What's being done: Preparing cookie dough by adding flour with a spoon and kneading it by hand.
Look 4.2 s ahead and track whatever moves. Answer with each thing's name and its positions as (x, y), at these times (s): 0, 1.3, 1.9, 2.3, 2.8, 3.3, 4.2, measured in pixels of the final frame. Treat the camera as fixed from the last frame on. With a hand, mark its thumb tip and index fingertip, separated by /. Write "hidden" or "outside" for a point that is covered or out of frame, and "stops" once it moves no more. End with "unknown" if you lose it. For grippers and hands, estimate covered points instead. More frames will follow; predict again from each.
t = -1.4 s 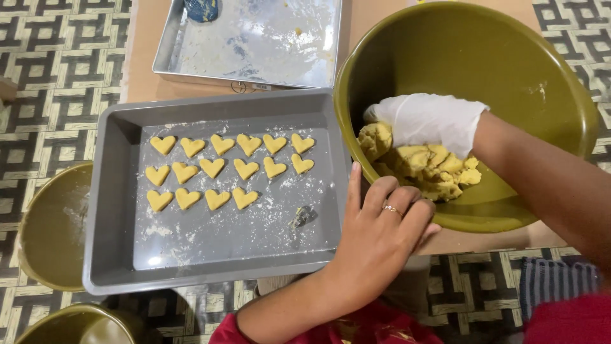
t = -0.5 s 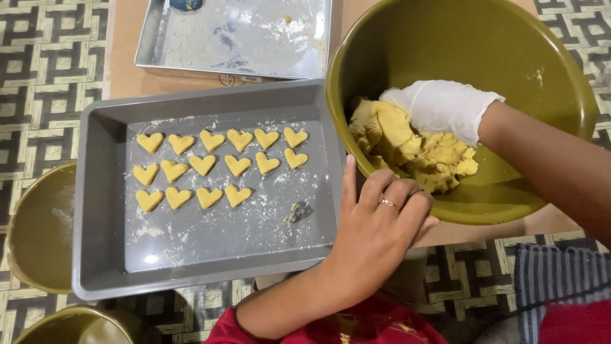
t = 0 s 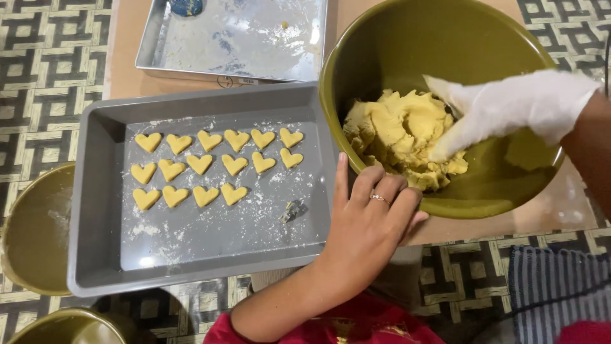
yellow cookie dough: (405, 137) (396, 141) (397, 136) (394, 128) (389, 122) (389, 120) (386, 132)
right hand: (444, 160)/(432, 84) (398, 137)/(397, 123) (388, 89)/(388, 94) (436, 160)/(425, 130) (421, 178)/(431, 169) (426, 126)/(417, 90) (405, 132)/(377, 102)

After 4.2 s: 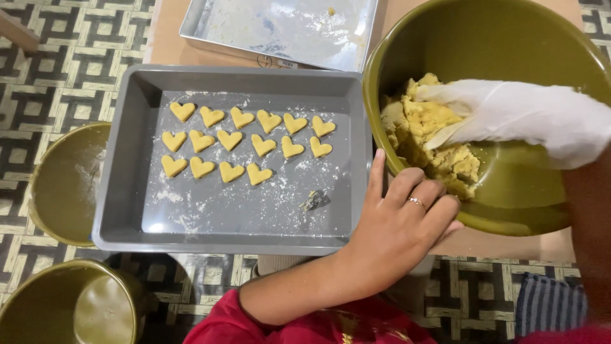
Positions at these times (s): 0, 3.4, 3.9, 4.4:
yellow cookie dough: (428, 134) hidden (444, 126) (444, 126)
blue plastic spoon: hidden (85, 170) (12, 176) (15, 113)
left hand: (459, 219)/(445, 201) (90, 195)/(87, 189) (11, 221)/(14, 207) outside

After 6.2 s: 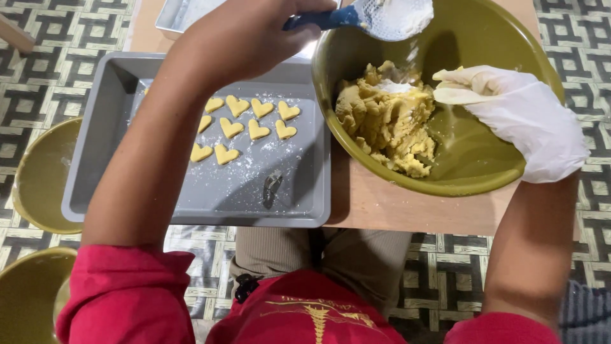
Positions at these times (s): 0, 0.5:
blue plastic spoon: (368, 15) (338, 28)
left hand: (314, 33)/(327, 14) (278, 42)/(292, 25)

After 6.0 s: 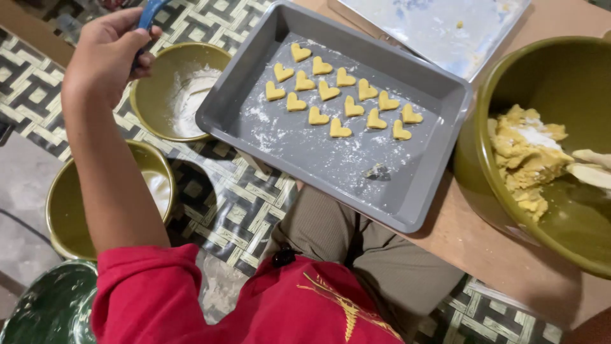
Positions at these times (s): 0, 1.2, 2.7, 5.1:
blue plastic spoon: (150, 11) (583, 56) outside hidden
left hand: (142, 33)/(154, 13) (502, 71)/(540, 56) (532, 104)/(595, 92) (175, 76)/(159, 52)

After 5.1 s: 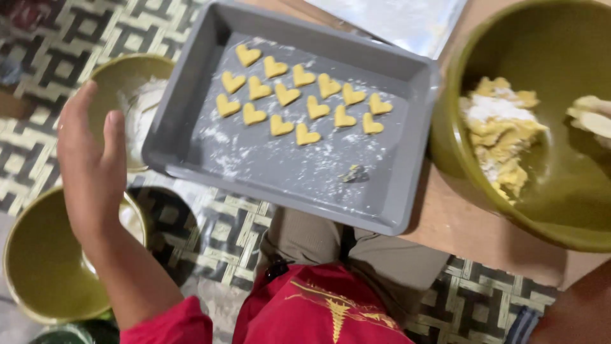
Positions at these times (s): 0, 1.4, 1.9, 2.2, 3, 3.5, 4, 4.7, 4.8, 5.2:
yellow cookie dough: (498, 134) (485, 141) (483, 156) (487, 148) (483, 141) (481, 147) (488, 170) (474, 146) (474, 147) (484, 142)
left hand: (121, 120)/(96, 95) (465, 239)/(508, 197) (466, 239)/(510, 199) (465, 240)/(507, 199) (468, 237)/(513, 196) (472, 238)/(513, 197) (472, 241)/(518, 199) (471, 238)/(515, 194) (473, 236)/(517, 193) (478, 235)/(517, 192)

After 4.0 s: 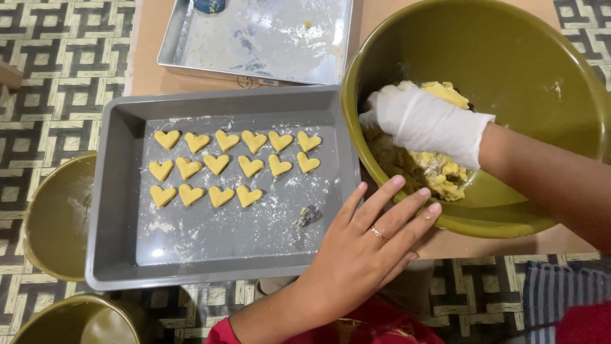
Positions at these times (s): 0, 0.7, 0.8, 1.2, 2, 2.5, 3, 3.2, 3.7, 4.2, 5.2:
yellow cookie dough: (425, 161) (408, 136) (410, 137) (414, 135) (420, 138) (412, 148) (418, 138) (430, 177) (424, 140) (415, 151) (420, 139)
left hand: (414, 254)/(435, 205) (412, 250)/(430, 200) (413, 248)/(431, 200) (417, 245)/(432, 198) (390, 210)/(392, 183) (390, 209)/(390, 183) (385, 204)/(385, 179) (385, 206)/(387, 182) (399, 208)/(393, 182) (400, 207)/(397, 180) (398, 204)/(390, 186)
right hand: (390, 133)/(365, 126) (448, 185)/(402, 114) (444, 165)/(399, 112) (420, 105)/(413, 96) (392, 89)/(397, 93) (428, 183)/(411, 150) (427, 143)/(414, 94) (406, 176)/(375, 123) (393, 85)/(402, 99) (414, 133)/(393, 92) (375, 84)/(384, 92)

